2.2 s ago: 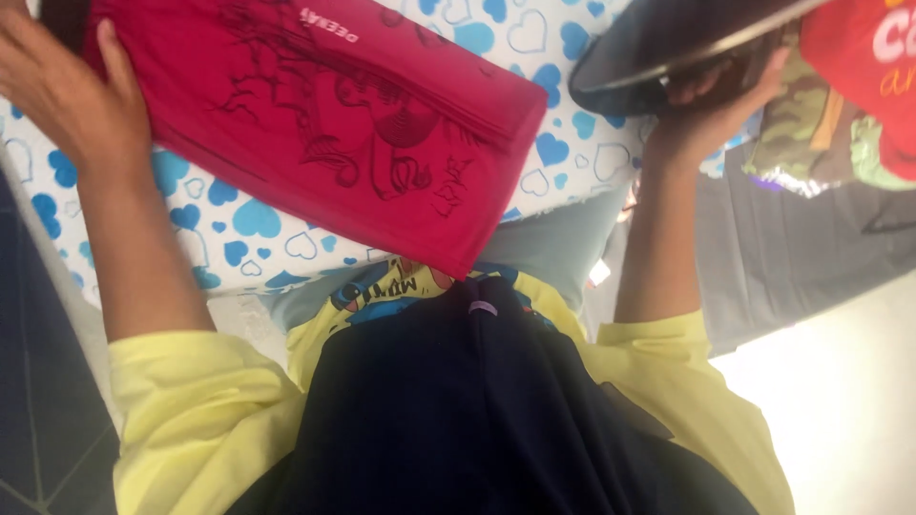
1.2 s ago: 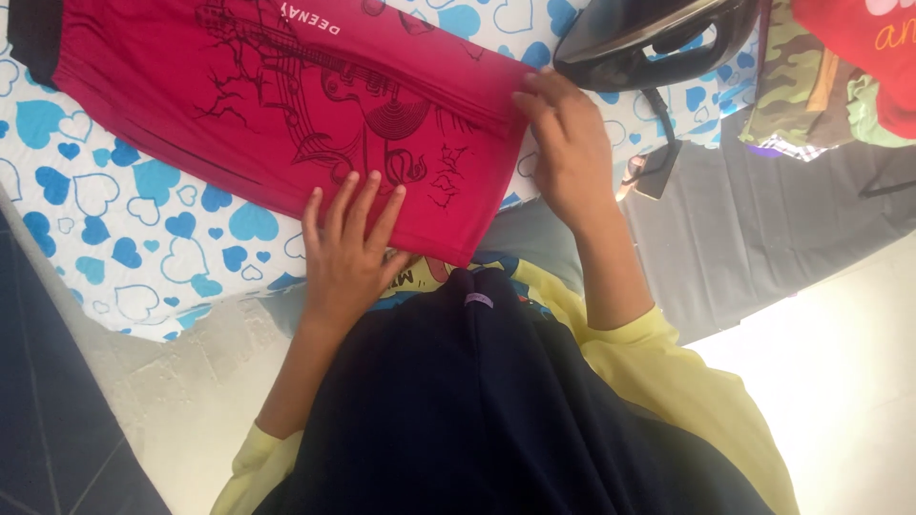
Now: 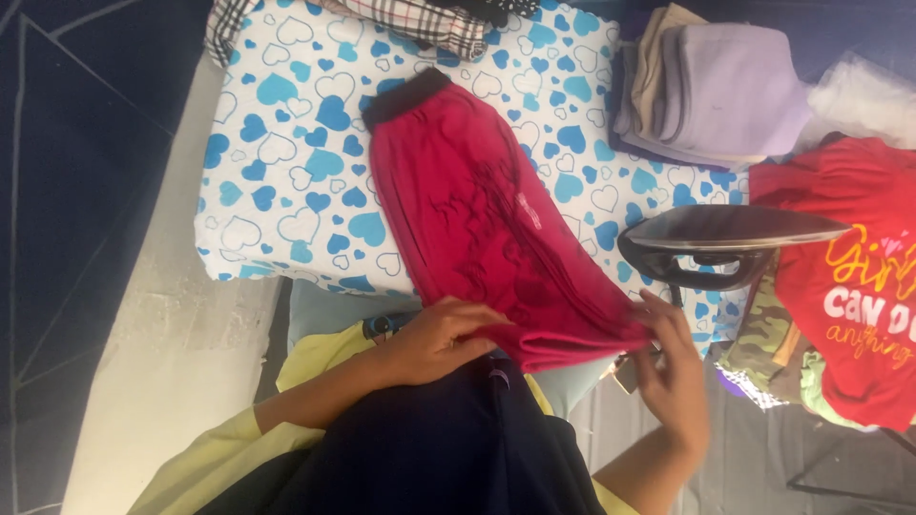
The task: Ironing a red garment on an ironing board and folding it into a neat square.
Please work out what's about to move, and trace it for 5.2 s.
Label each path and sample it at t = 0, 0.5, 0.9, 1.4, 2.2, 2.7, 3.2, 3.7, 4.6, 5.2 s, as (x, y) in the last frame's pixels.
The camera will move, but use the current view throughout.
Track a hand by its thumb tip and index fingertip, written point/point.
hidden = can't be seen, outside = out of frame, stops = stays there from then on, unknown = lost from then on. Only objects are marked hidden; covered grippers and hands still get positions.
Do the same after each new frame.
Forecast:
red printed garment with black band: (487, 229) (494, 220) (457, 199) (471, 201) (475, 189) (504, 199) (505, 209) (489, 200) (484, 209) (483, 207)
black and silver clothes iron: (716, 246) (716, 246) (716, 246) (716, 246) (716, 246) (716, 246) (705, 235) (561, 200) (543, 170) (543, 206)
left hand: (495, 339)/(514, 338) (420, 231)/(455, 241) (390, 176)/(412, 177) (451, 286)/(405, 221) (495, 274)/(497, 220) (565, 318)/(571, 254) (505, 142)/(486, 130) (490, 128)/(480, 127) (488, 129)/(477, 136) (480, 138)/(475, 138)
right hand: (631, 337)/(622, 324) (572, 145)/(585, 113) (500, 122)/(514, 94) (572, 189)/(577, 171) (492, 220)/(502, 179) (688, 297)/(727, 305) (732, 251)/(743, 243) (575, 194)/(611, 210) (546, 149)/(585, 165) (550, 190)/(589, 202)

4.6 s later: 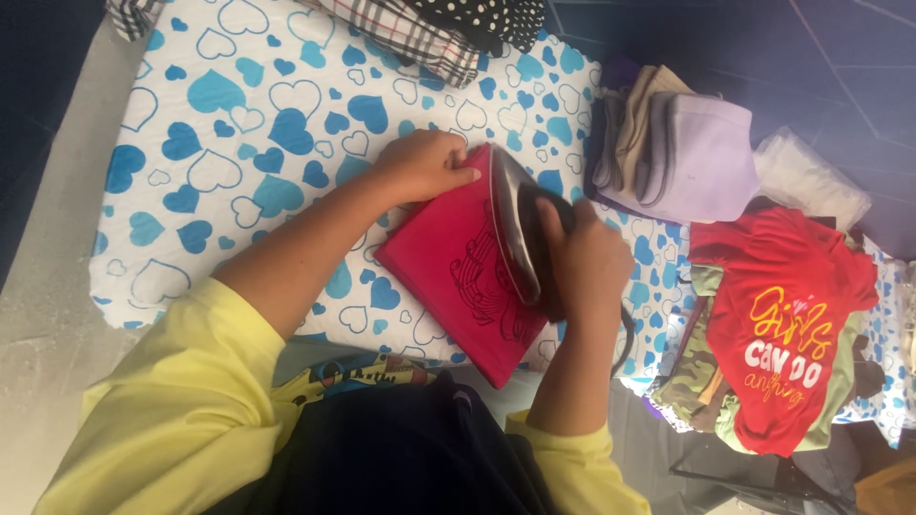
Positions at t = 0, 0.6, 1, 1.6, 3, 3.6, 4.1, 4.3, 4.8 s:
red printed garment with black band: (465, 262) (465, 262) (471, 261) (455, 267) (472, 230) (477, 217) (438, 243) stops
black and silver clothes iron: (532, 229) (530, 268) (533, 215) (491, 222) (487, 322) (431, 272) (493, 275) (474, 245) (502, 259)
left hand: (474, 172)/(459, 174) (466, 182)/(457, 177) (453, 208)/(444, 183) (430, 229)/(403, 226) (428, 204)/(408, 211) (434, 124)/(430, 129) (423, 190)/(410, 201) (427, 173)/(408, 184) (458, 156)/(426, 167)
right hand: (536, 205)/(570, 222) (537, 250)/(571, 262) (538, 186)/(572, 206) (501, 204)/(539, 221) (503, 314)/(537, 313) (439, 272)/(487, 278) (506, 273)/(548, 285) (488, 239)/(526, 246) (516, 258)/(557, 271)

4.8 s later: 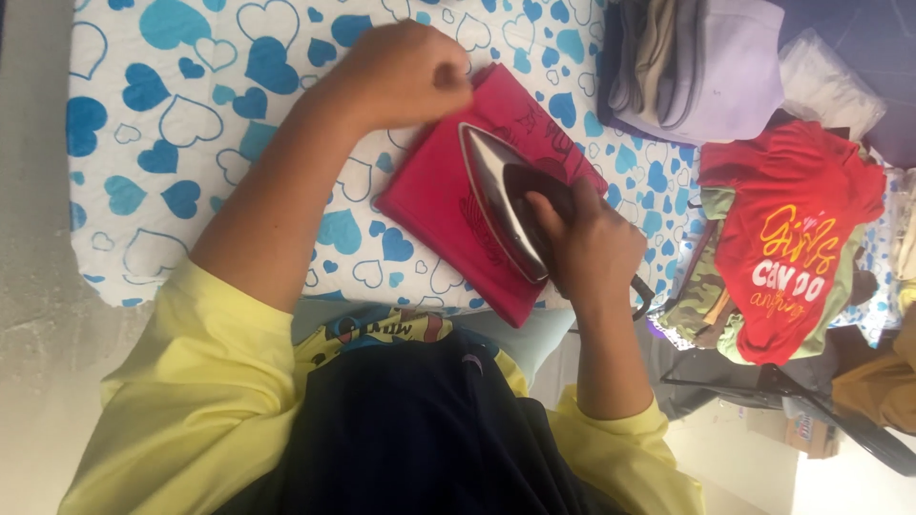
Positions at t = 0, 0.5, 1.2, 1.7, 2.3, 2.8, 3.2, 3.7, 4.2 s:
red printed garment with black band: (458, 193) (479, 202) (497, 190) (500, 198) (531, 212) (531, 212) (531, 212) (531, 212) (515, 195)
black and silver clothes iron: (518, 200) (535, 140) (585, 176) (549, 138) (572, 201) (567, 186) (514, 205) (539, 209) (580, 186)
left hand: (464, 85)/(429, 101) (449, 188)/(454, 159) (449, 187)/(453, 159) (449, 186)/(452, 160) (481, 205)/(500, 177) (468, 298)/(491, 297) (465, 295)/(477, 293) (442, 283)/(451, 275) (485, 304)/(516, 263)
right hand: (533, 199)/(576, 209) (548, 111)/(595, 124) (599, 151)/(639, 175) (554, 107)/(599, 133) (572, 195)/(602, 205) (570, 170)/(595, 174) (505, 195)/(528, 189) (513, 219)/(548, 206) (577, 158)/(608, 181)

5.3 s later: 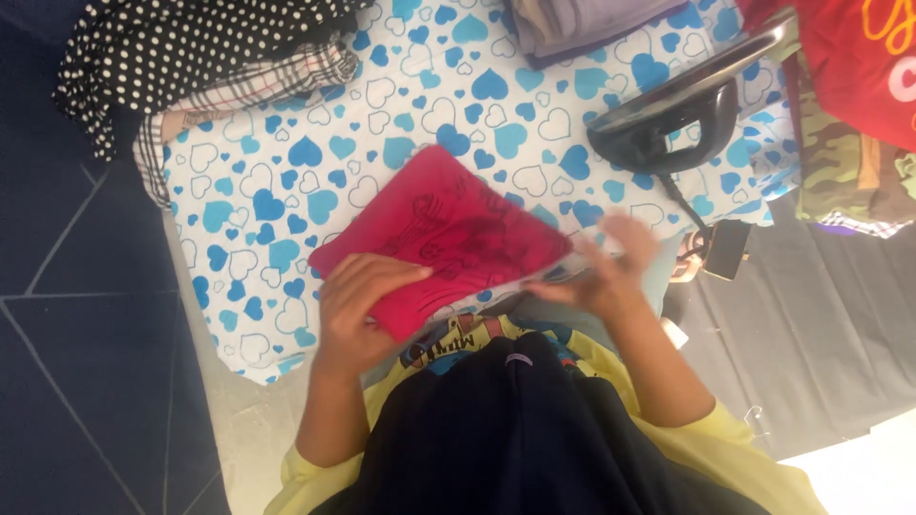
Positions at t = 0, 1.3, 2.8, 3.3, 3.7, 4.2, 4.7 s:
red printed garment with black band: (441, 236) (406, 184) (389, 175) (386, 180) (390, 200) (393, 196) (402, 204)
black and silver clothes iron: (680, 114) (630, 103) (442, 212) (474, 192) (420, 185) (442, 125) (362, 131)
left hand: (430, 301)/(430, 276) (369, 199)/(345, 215) (354, 169)/(341, 184) (348, 158)/(334, 173) (338, 152)/(331, 169) (338, 155)/(332, 176) (339, 157)/(332, 183)
right hand: (530, 273)/(582, 225) (659, 127)/(690, 85) (442, 206)/(491, 194) (478, 188)/(532, 176) (418, 176)/(461, 155) (447, 125)/(473, 99) (359, 119)/(404, 98)

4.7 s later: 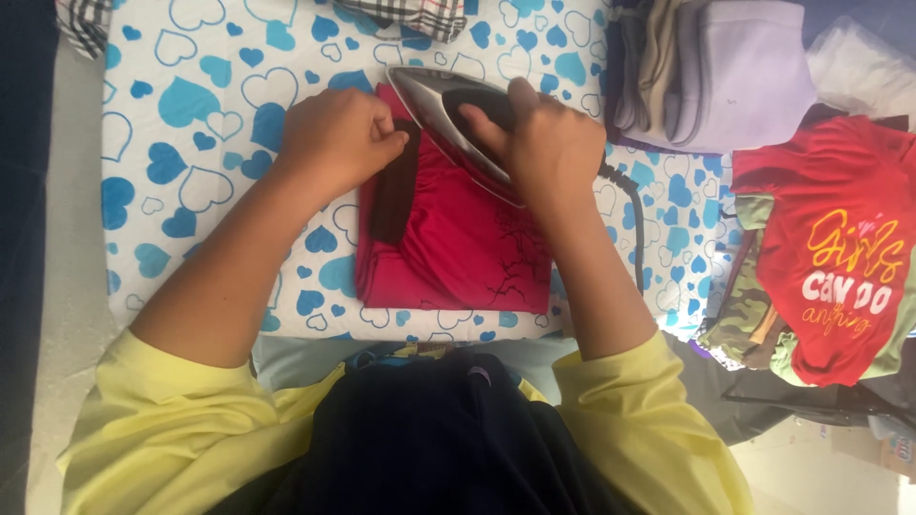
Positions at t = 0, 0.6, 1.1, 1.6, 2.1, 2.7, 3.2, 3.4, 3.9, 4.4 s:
red printed garment with black band: (455, 217) (456, 204) (455, 217) (451, 215) (458, 203) (463, 189) (450, 187) (450, 189) (450, 182) (465, 196)
black and silver clothes iron: (465, 126) (560, 203) (508, 195) (507, 191) (546, 208) (510, 258) (491, 273) (495, 278) (484, 258) (517, 275)
left hand: (410, 132)/(385, 155) (403, 123)/(383, 144) (397, 127)/(378, 148) (397, 126)/(379, 147) (400, 126)/(381, 147) (398, 171)/(361, 177) (391, 227)/(354, 213) (381, 232)/(347, 220) (368, 222)/(336, 217) (371, 224)/(336, 216)
right hand: (463, 110)/(525, 119) (573, 198)/(610, 201) (508, 187)/(550, 179) (510, 183)/(548, 174) (558, 192)/(598, 204) (514, 245)/(544, 237) (492, 276)/(543, 281) (504, 285)/(556, 296) (480, 255)/(537, 261) (523, 274)/(572, 284)

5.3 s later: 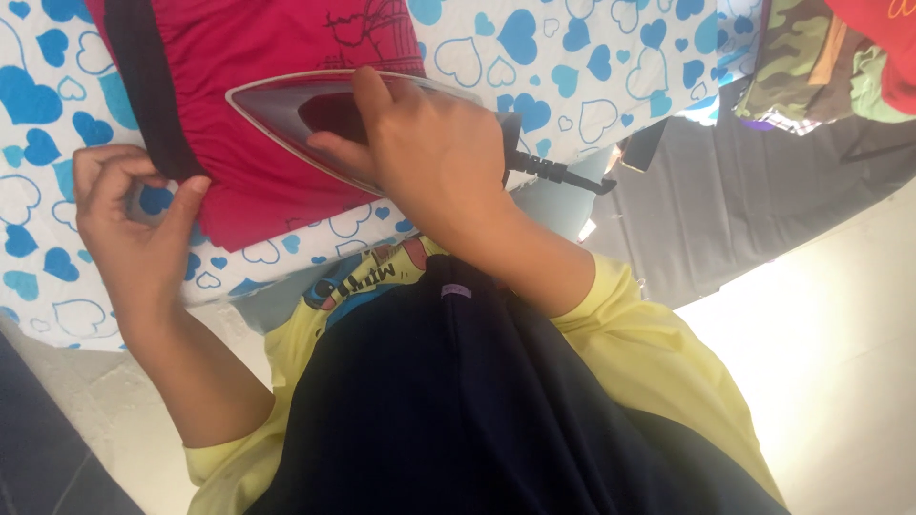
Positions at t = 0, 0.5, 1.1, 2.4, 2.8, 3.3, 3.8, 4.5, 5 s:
red printed garment with black band: (258, 64) (259, 59) (256, 63) (263, 113) (260, 111) (258, 83) (248, 90) (236, 93) (231, 123)
black and silver clothes iron: (351, 129) (350, 122) (351, 124) outside outside (380, 145) (355, 175) (347, 179) (332, 96)
left hand: (208, 171)/(170, 166) (193, 166)/(173, 162) (198, 169)/(177, 165) (204, 178)/(187, 182) (198, 181)/(181, 175) (193, 174)/(185, 176) (172, 178)/(167, 185) (140, 161)/(160, 169) (95, 67)/(105, 89)
right hand: (316, 138)/(379, 101) (312, 142)/(383, 110) (318, 143)/(388, 107) outside outside (344, 136)/(419, 113) (336, 173)/(401, 142) (324, 174)/(385, 139) (303, 74)/(387, 36)

